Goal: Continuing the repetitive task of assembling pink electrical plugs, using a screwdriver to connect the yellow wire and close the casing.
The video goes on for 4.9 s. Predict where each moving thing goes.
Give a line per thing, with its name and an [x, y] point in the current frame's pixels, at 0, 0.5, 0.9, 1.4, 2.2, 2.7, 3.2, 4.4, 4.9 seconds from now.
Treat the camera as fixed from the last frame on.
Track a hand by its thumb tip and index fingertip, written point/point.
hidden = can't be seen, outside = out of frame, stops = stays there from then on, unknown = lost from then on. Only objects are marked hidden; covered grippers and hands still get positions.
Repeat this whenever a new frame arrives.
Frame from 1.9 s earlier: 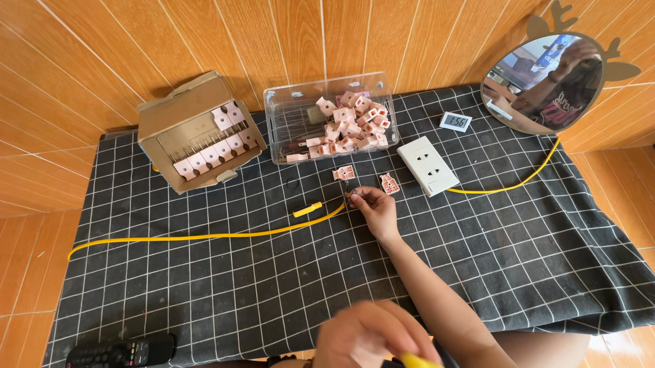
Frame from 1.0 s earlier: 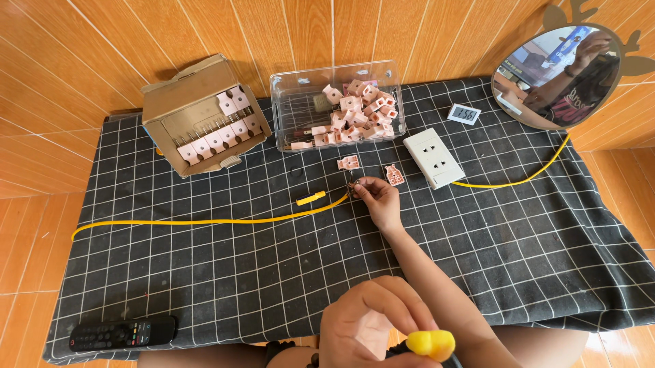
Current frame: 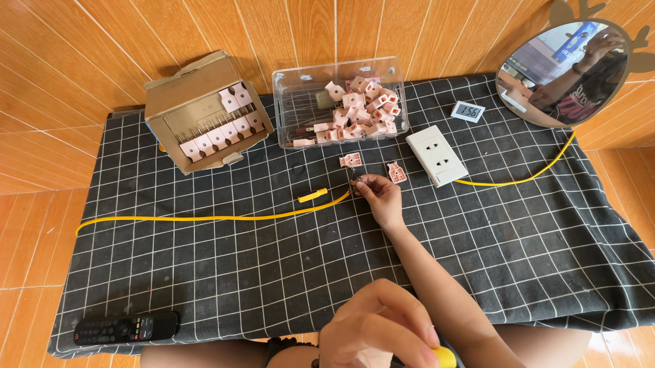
left hand: [426, 358]/[426, 357] [428, 364]/[427, 367] outside unknown

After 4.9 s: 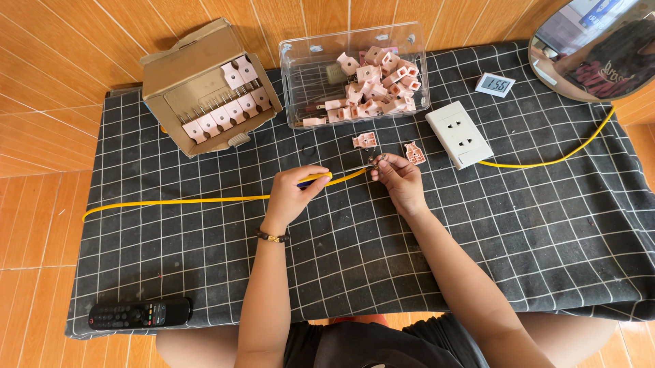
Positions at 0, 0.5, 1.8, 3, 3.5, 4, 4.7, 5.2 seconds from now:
yellow and blue screwdriver: [323, 176] [324, 179] [328, 176] [301, 167] stops
pink plug casing half: [414, 153] [414, 153] [414, 153] [414, 153] [414, 153] [414, 153] [415, 149] [397, 155]
left hand: [329, 176]/[331, 170] [328, 176]/[330, 173] [327, 172]/[328, 163] [304, 168]/[303, 162] [343, 186]/[348, 176] [352, 185]/[356, 175] [361, 189]/[365, 178] [354, 184]/[366, 174]
right hand: [380, 160]/[378, 157] [379, 161]/[376, 158] [379, 162]/[377, 159] [379, 162]/[377, 159] [383, 160]/[380, 157] [405, 164]/[425, 148] [415, 149]/[407, 144] [395, 156]/[391, 146]

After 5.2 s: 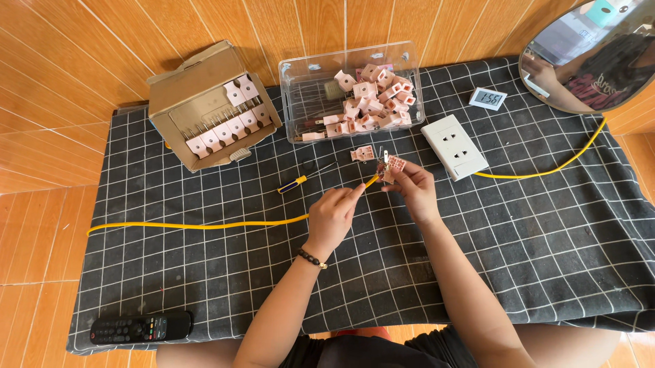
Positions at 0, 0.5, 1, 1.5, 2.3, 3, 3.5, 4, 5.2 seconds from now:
pink plug casing half: [394, 168] [385, 172] [382, 173] [382, 173] [385, 174] [387, 174] [382, 176] [372, 186] [374, 177]
left hand: [353, 197]/[365, 186] [351, 198]/[362, 188] [350, 198]/[360, 187] [352, 199]/[360, 188] [356, 205]/[367, 194] [360, 210]/[370, 195] [367, 203]/[365, 188] [368, 199]/[370, 197] outside/[305, 360]
right hand: [393, 169]/[389, 159] [381, 178]/[378, 163] [377, 179]/[376, 164] [376, 177]/[376, 165] [386, 170]/[378, 167] [389, 170]/[382, 165] [380, 174]/[377, 168] [366, 189]/[362, 181] [369, 179]/[364, 173]

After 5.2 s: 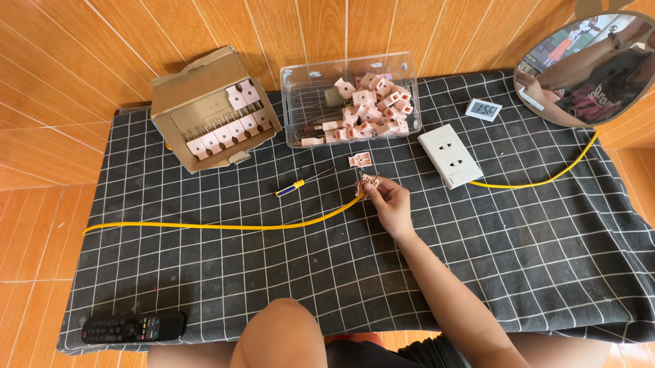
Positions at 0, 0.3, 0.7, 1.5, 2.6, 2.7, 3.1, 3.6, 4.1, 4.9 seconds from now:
pink plug casing half: [360, 160] [360, 160] [360, 160] [360, 160] [360, 160] [360, 160] [360, 160] [360, 160] [360, 160] [335, 177]
left hand: outside/[296, 366] outside/[299, 365] outside [351, 186]/[353, 176] [357, 193]/[359, 183] [361, 199]/[365, 192] [365, 201]/[367, 197] [357, 191]/[358, 199] [348, 200]/[358, 177] [338, 180]/[332, 176]

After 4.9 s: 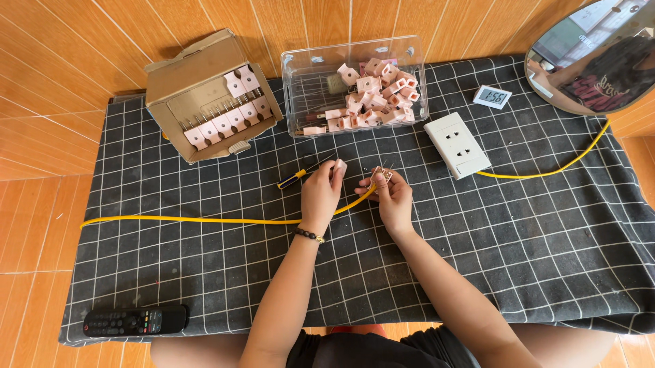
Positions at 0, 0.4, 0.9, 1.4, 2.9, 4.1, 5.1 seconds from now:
yellow electrical cable: [239, 221] [239, 223] [238, 226] [236, 228] [236, 231] [224, 227] [230, 231]
pink plug casing half: [382, 176] [381, 176] [376, 178] [370, 188] [366, 191] [333, 233] [343, 214]
pink plug casing half: [339, 167] [341, 179] [364, 182] [367, 185] [364, 187] [335, 229] [346, 211]
left hand: [341, 170]/[336, 166] [346, 192]/[342, 169] [369, 197]/[368, 175] [367, 197]/[372, 182] [361, 182]/[369, 172] [374, 207]/[400, 185] [360, 182]/[356, 181]
right hand: [381, 173]/[372, 170] [379, 173]/[371, 170] [371, 178]/[365, 173] [368, 186]/[360, 173] [355, 194]/[353, 185] [332, 239]/[330, 224] [338, 220]/[337, 204]

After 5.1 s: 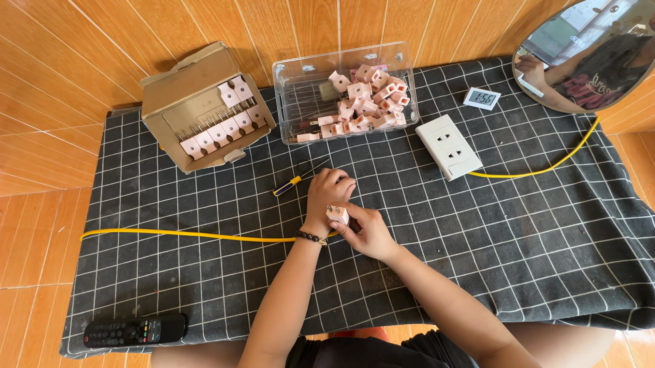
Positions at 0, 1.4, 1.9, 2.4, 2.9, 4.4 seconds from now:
yellow electrical cable: [225, 237] [232, 227] [228, 227] [229, 227] [231, 231] [243, 213]
yellow and blue screwdriver: [295, 180] [295, 180] [295, 180] [295, 180] [295, 180] [342, 181]
pink plug casing half: [337, 217] [359, 186] [334, 173] [345, 180] [358, 188] [391, 163]
pink plug casing half: [338, 214] [358, 183] [336, 170] [346, 177] [357, 185] [391, 160]
left hand: [355, 185]/[350, 185] [358, 188]/[356, 177] [337, 170]/[336, 162] [346, 177]/[345, 168] [357, 185]/[355, 174] [345, 185]/[345, 176]
right hand: [332, 223]/[330, 207] [351, 195]/[358, 164] [353, 193]/[352, 179] [358, 184]/[360, 183] [361, 178]/[359, 184] [381, 167]/[385, 163]

